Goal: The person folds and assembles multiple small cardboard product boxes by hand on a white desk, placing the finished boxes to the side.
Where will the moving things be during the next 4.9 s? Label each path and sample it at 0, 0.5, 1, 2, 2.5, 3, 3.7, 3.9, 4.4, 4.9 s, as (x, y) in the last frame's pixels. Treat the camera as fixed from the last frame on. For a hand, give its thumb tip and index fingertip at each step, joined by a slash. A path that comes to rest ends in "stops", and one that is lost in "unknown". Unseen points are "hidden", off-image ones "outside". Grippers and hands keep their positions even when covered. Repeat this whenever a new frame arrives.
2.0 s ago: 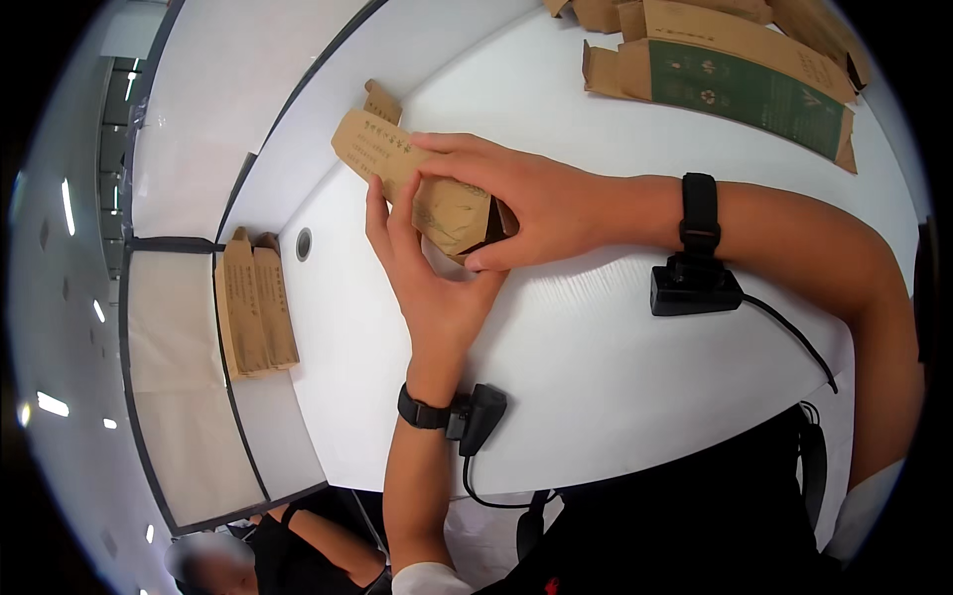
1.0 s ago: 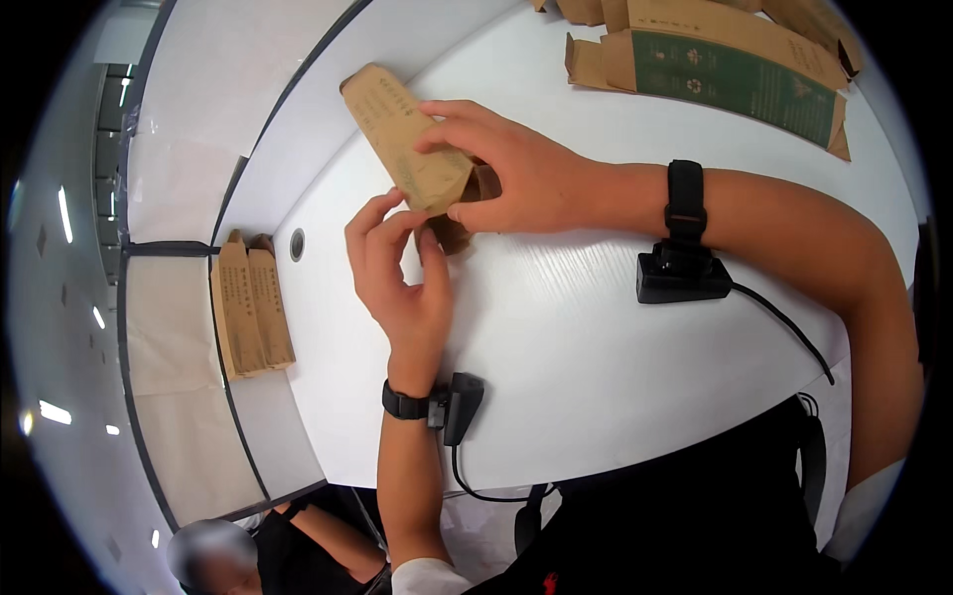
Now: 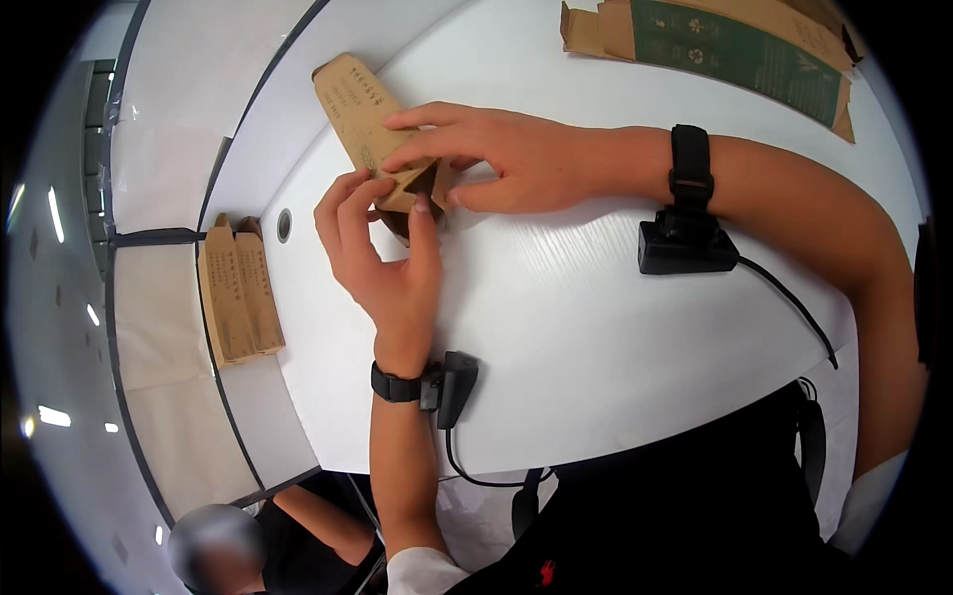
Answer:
brown and green cardboard box: (377, 137) (386, 139) (387, 119) (388, 116) (382, 113) (386, 116) (387, 112) (376, 126) (380, 125) (363, 132)
left hand: (405, 200)/(389, 178) (358, 216)/(360, 191) (445, 210)/(410, 169) (417, 211)/(397, 185) (412, 194)/(400, 205) (409, 202)/(374, 193) (424, 201)/(348, 160) (446, 203)/(335, 158) (381, 199)/(333, 167) (404, 189)/(335, 181)
right hand: (462, 188)/(394, 170) (442, 180)/(372, 147) (435, 155)/(374, 123) (459, 164)/(381, 123) (450, 174)/(379, 147) (457, 169)/(378, 133) (458, 165)/(367, 126) (453, 184)/(363, 149) (461, 175)/(364, 141) (482, 194)/(366, 181)

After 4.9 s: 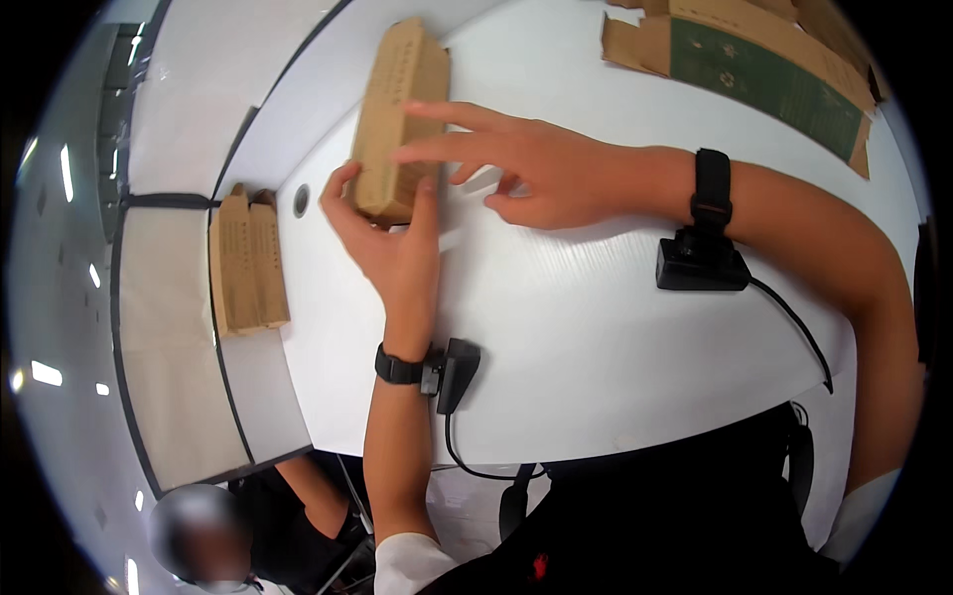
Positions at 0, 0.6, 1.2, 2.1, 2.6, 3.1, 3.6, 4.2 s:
brown and green cardboard box: (399, 119) (211, 241) (190, 282) stops
brown and green cardboard box: (749, 62) (749, 62) (749, 62) (728, 50) (646, 129) (550, 147) (472, 104) (427, 121)
left hand: (428, 180)/(360, 164) (218, 302)/(188, 306) (226, 270)/(187, 267) (463, 138)/(457, 111) (485, 160)/(477, 126) (435, 178)/(413, 141) (438, 165)/(363, 135) (444, 196)/(415, 143)
right hand: (505, 193)/(395, 167) (495, 200)/(444, 190) (492, 201)/(461, 204) (701, 69)/outside (699, 191)/(674, 61) (579, 207)/(554, 80) (454, 78)/(461, 71) (480, 204)/(447, 92)

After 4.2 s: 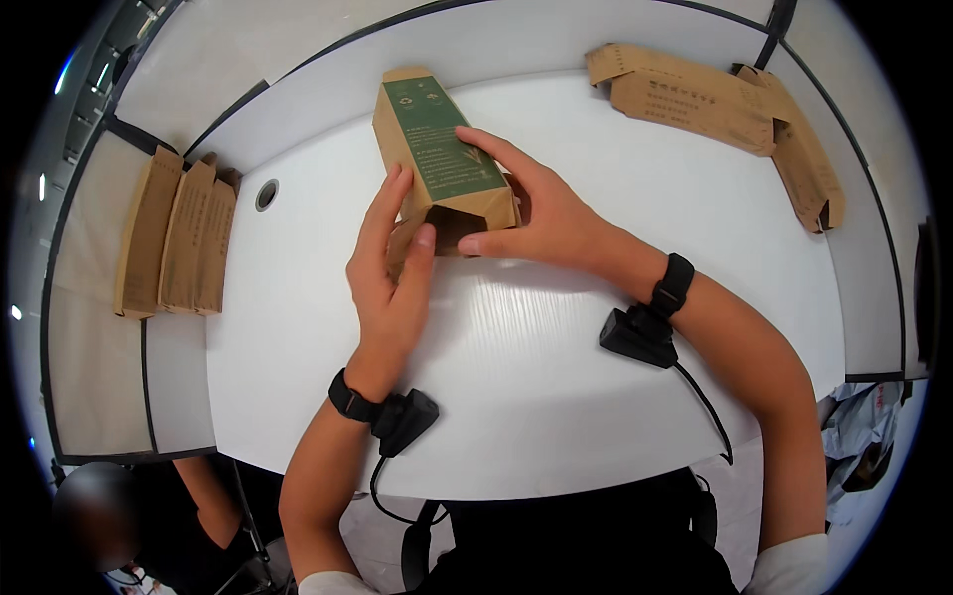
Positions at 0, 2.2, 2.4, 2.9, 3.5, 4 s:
brown and green cardboard box: (439, 161) (431, 169) (432, 173) (423, 154) (414, 159) (409, 163)
left hand: (427, 233)/(416, 175) (456, 250)/(426, 209) (438, 268)/(423, 238) (432, 238)/(421, 232) (416, 226)/(405, 232) (420, 226)/(393, 233)
right hand: (464, 250)/(459, 139) (489, 208)/(446, 146) (486, 203)/(448, 143) (480, 211)/(444, 148) (462, 228)/(426, 170) (467, 227)/(434, 160)

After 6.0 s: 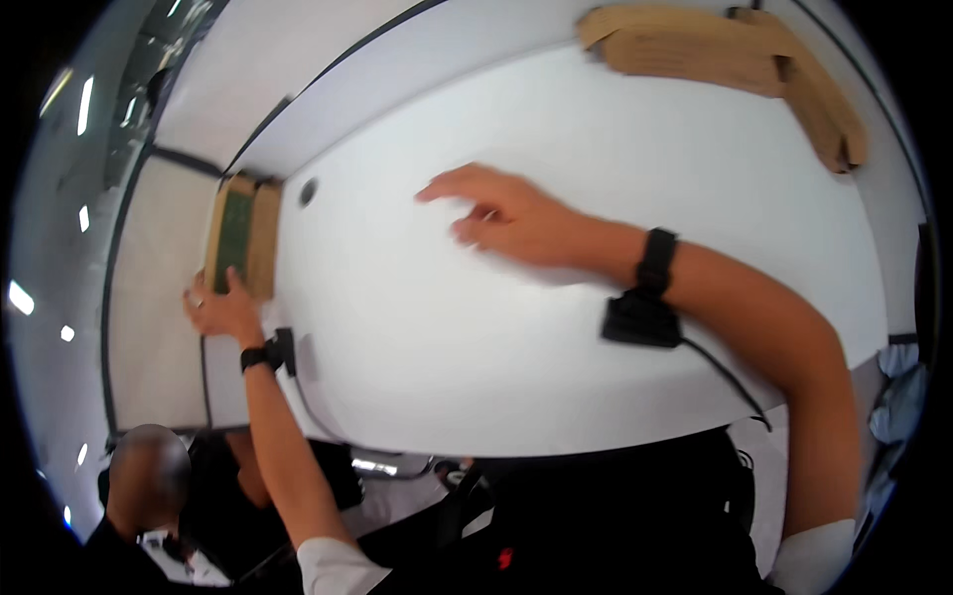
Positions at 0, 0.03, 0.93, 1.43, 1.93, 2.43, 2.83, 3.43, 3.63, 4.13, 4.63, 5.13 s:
brown and green cardboard box: (685, 48) (685, 48) (618, 52) (516, 126) (506, 150) (489, 147) (487, 150) (452, 160) (465, 147) (462, 135) (461, 118) (638, 47)
left hand: (226, 267)/(200, 275) (229, 260)/(202, 269) (477, 156)/(449, 123) (467, 130)/(474, 115) (468, 146)/(435, 120) (459, 146)/(426, 109) (456, 150)/(431, 115) (431, 193)/(390, 134) (494, 206)/(434, 117) (481, 196)/(434, 123) (433, 186)/(411, 138) (479, 189)/(449, 124)
right hand: (447, 233)/(409, 203) (445, 235)/(407, 204) (659, 89)/(640, 23) (552, 106)/(539, 121) (541, 161)/(548, 137) (518, 139)/(502, 151) (497, 167)/(502, 106) (509, 199)/(505, 98) (500, 206)/(489, 123) (506, 184)/(487, 135) (524, 167)/(515, 116) (570, 105)/(580, 67)

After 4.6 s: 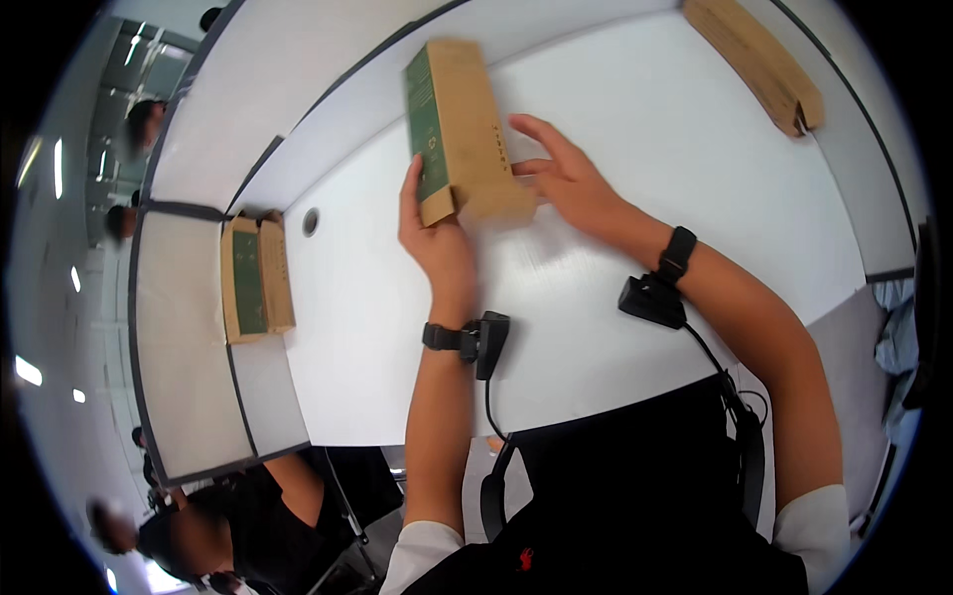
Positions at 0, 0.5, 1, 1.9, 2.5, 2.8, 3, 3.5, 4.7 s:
brown and green cardboard box: (462, 134) (616, 53) (500, 167) (481, 142) (487, 133) (483, 130) (482, 125) (475, 149) (475, 154)
left hand: (445, 198)/(418, 157) (488, 196)/(453, 142) (506, 193)/(445, 135) (487, 199)/(467, 163) (458, 192)/(469, 177) (455, 194)/(463, 174) (492, 200)/(465, 164) (496, 196)/(450, 186) (447, 199)/(445, 206)
right hand: (525, 172)/(510, 125) (560, 113)/(564, 75) (542, 228)/(506, 134) (538, 178)/(501, 135) (532, 171)/(511, 167) (531, 170)/(518, 166) (528, 176)/(510, 160) (522, 181)/(516, 160) (506, 205)/(503, 177)

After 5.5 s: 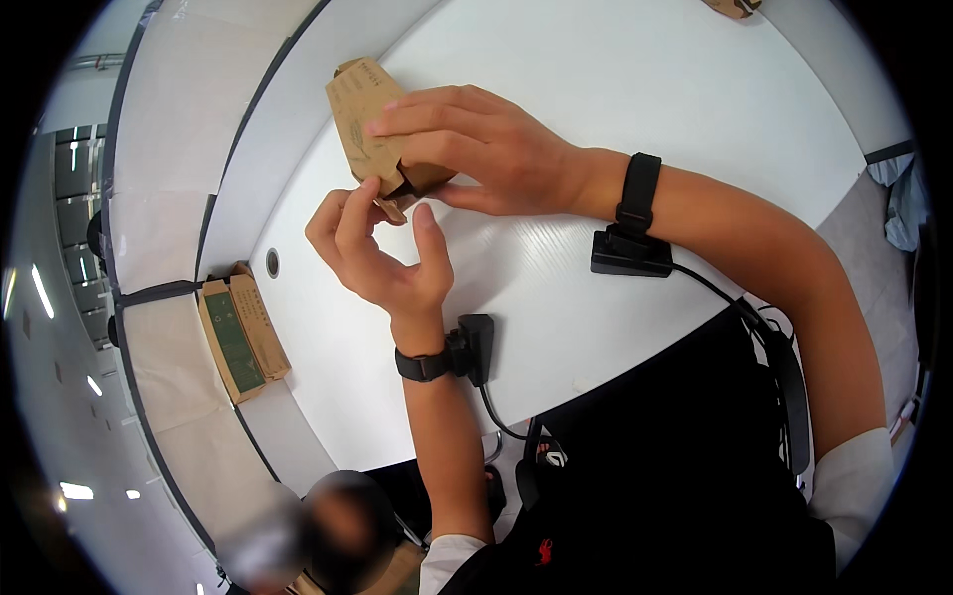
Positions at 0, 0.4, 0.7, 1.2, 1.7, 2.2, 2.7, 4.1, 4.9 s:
left hand: (412, 203)/(367, 180) (401, 198)/(376, 172) (409, 192)/(378, 188) (407, 189)/(358, 190) (395, 188)/(356, 190) (386, 190)/(347, 178) (385, 198)/(331, 163) (436, 183)/(346, 140) (411, 183)/(357, 140)
right hand: (423, 191)/(402, 167) (417, 189)/(389, 168) (420, 196)/(390, 183) (418, 188)/(384, 171) (422, 183)/(380, 163) (427, 172)/(383, 134) (433, 190)/(378, 121) (452, 167)/(383, 109) (452, 173)/(388, 107)

